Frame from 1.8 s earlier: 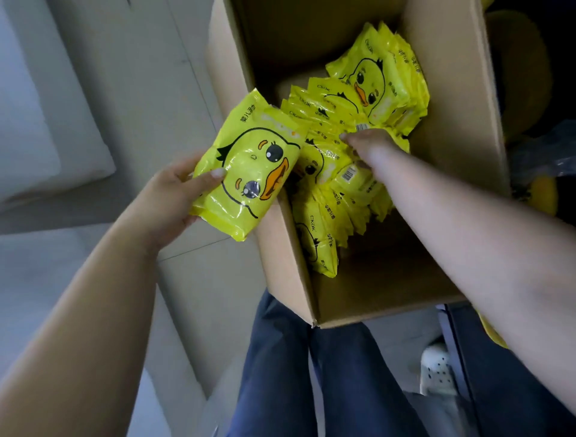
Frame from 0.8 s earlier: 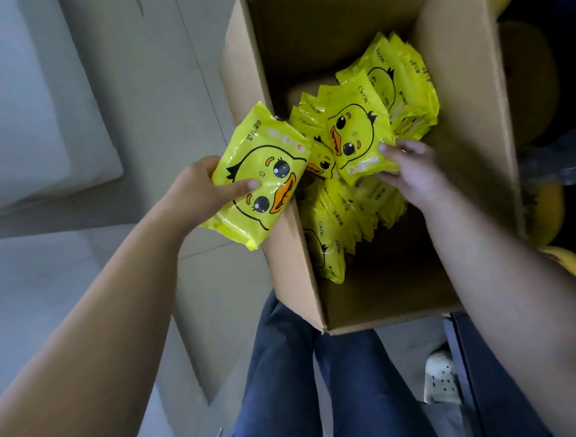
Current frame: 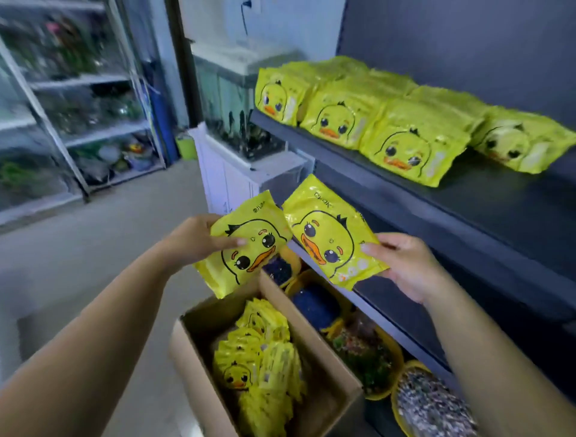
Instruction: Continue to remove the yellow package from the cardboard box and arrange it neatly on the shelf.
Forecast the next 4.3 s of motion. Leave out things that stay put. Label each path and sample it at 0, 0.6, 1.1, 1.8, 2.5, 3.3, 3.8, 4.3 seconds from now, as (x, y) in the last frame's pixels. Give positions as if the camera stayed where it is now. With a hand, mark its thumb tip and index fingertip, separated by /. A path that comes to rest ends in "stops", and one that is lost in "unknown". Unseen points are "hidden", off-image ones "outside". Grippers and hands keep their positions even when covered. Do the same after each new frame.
yellow duck wipes pack: (245, 245) (359, 171) (446, 158) (482, 170) (490, 164) (503, 154) (510, 149) (510, 149)
yellow duck wipes pack: (331, 232) (559, 163) (523, 143) outside hidden hidden hidden hidden
left hand: (248, 242)/(240, 234) (430, 153)/(405, 146) (542, 125)/(493, 125) (549, 146)/(528, 131) (508, 117)/(494, 97) (502, 101)/(470, 108) (362, 181)/(342, 188) (228, 320)/(231, 307)
right hand: (360, 247)/(357, 243) outside (551, 137)/(549, 131) outside (547, 145)/(563, 136) (543, 90)/(547, 76) (401, 172)/(402, 172) (306, 307)/(317, 307)

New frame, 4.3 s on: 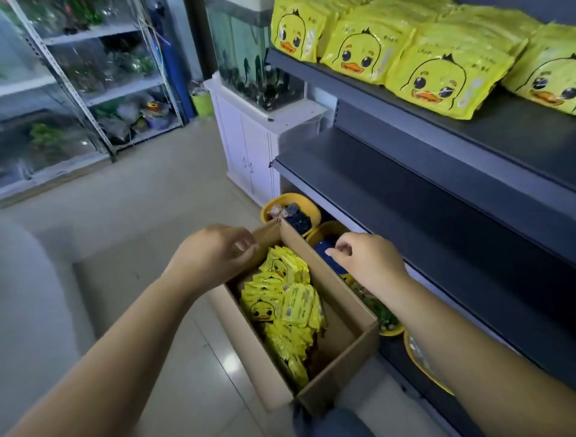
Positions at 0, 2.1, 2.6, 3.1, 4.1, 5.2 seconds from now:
yellow duck wipes pack: hidden (309, 301) (310, 305) (306, 304) (330, 286) (558, 364)
yellow duck wipes pack: hidden hidden (286, 275) (264, 300) (265, 321) (373, 292)
right hand: (325, 241)/(335, 242) (319, 301)/(320, 305) (310, 307)/(310, 309) (303, 304)/(306, 307) (334, 294)/(332, 288) outside

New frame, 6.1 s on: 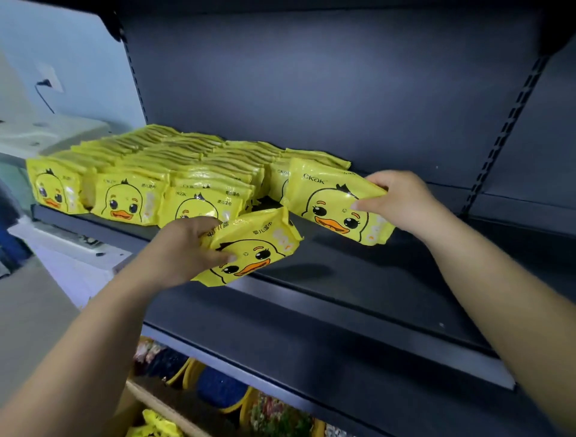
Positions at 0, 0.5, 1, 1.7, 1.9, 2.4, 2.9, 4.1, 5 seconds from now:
yellow duck wipes pack: (338, 203) (297, 193) (299, 191) hidden hidden hidden hidden hidden hidden
yellow duck wipes pack: (248, 247) (241, 248) (273, 229) (297, 203) stops
left hand: (238, 255)/(230, 246) (232, 251)/(223, 221) (269, 228)/(268, 211) (297, 185)/(298, 167) (287, 177)/(287, 161) (162, 240)/(148, 242) outside outside outside
right hand: (348, 206)/(350, 195) (300, 186)/(308, 166) (317, 168)/(318, 165) (314, 189)/(322, 180) (317, 187)/(326, 173) (199, 237)/(209, 231) outside outside outside

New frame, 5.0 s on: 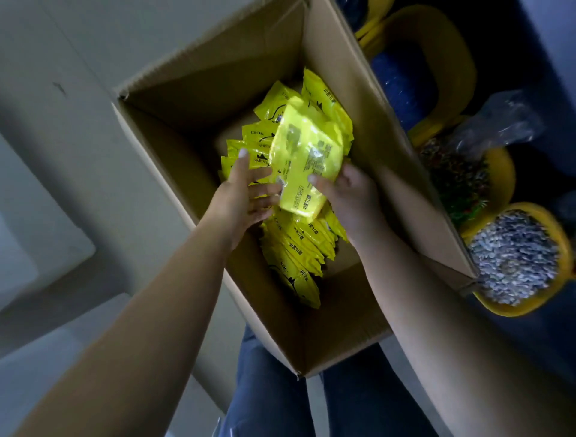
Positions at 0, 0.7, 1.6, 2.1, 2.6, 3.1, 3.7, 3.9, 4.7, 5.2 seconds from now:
yellow duck wipes pack: (306, 160) (289, 201) (348, 199) (344, 198) (356, 221) (376, 222) hidden hidden hidden hidden
yellow duck wipes pack: hidden hidden (262, 193) (277, 191) (290, 190) (292, 204) hidden hidden hidden hidden
left hand: (244, 151)/(276, 171) (280, 185)/(294, 180) (291, 180)/(272, 163) unknown
right hand: (309, 176)/(312, 166) (312, 195)/(314, 176) (355, 194)/(360, 203) (348, 201)/(347, 205) (357, 219)/(356, 224) (375, 222)/(375, 224) unknown

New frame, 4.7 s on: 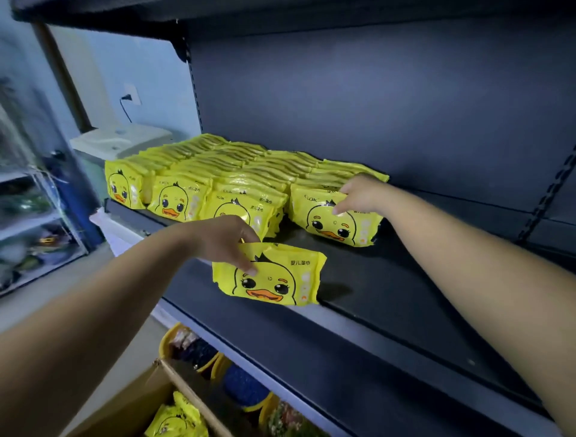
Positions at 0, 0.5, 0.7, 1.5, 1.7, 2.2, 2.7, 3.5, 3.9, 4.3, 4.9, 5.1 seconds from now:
yellow duck wipes pack: (335, 216) (323, 218) (321, 216) hidden hidden hidden hidden hidden hidden hidden hidden hidden
yellow duck wipes pack: (268, 274) (282, 268) (293, 258) (321, 230) (321, 228) (325, 222) stops
left hand: (258, 273)/(262, 264) (274, 262)/(279, 251) (283, 255)/(291, 244) (310, 215)/(319, 190) (286, 205)/(293, 185) (114, 337)/(119, 313) outside/(64, 430) outside outside outside outside outside
right hand: (328, 210)/(338, 190) (323, 200)/(323, 186) (328, 194)/(335, 191) (363, 215)/(372, 230) (327, 218)/(334, 216) (181, 310)/(189, 298) (131, 421)/(148, 411) outside outside outside outside outside

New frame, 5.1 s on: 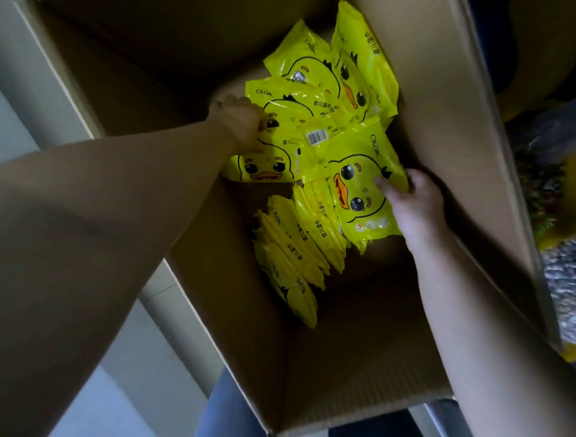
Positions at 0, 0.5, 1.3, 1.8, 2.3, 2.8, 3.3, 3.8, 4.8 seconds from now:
left hand: (268, 148)/(261, 121) (268, 160)/(256, 135) unknown

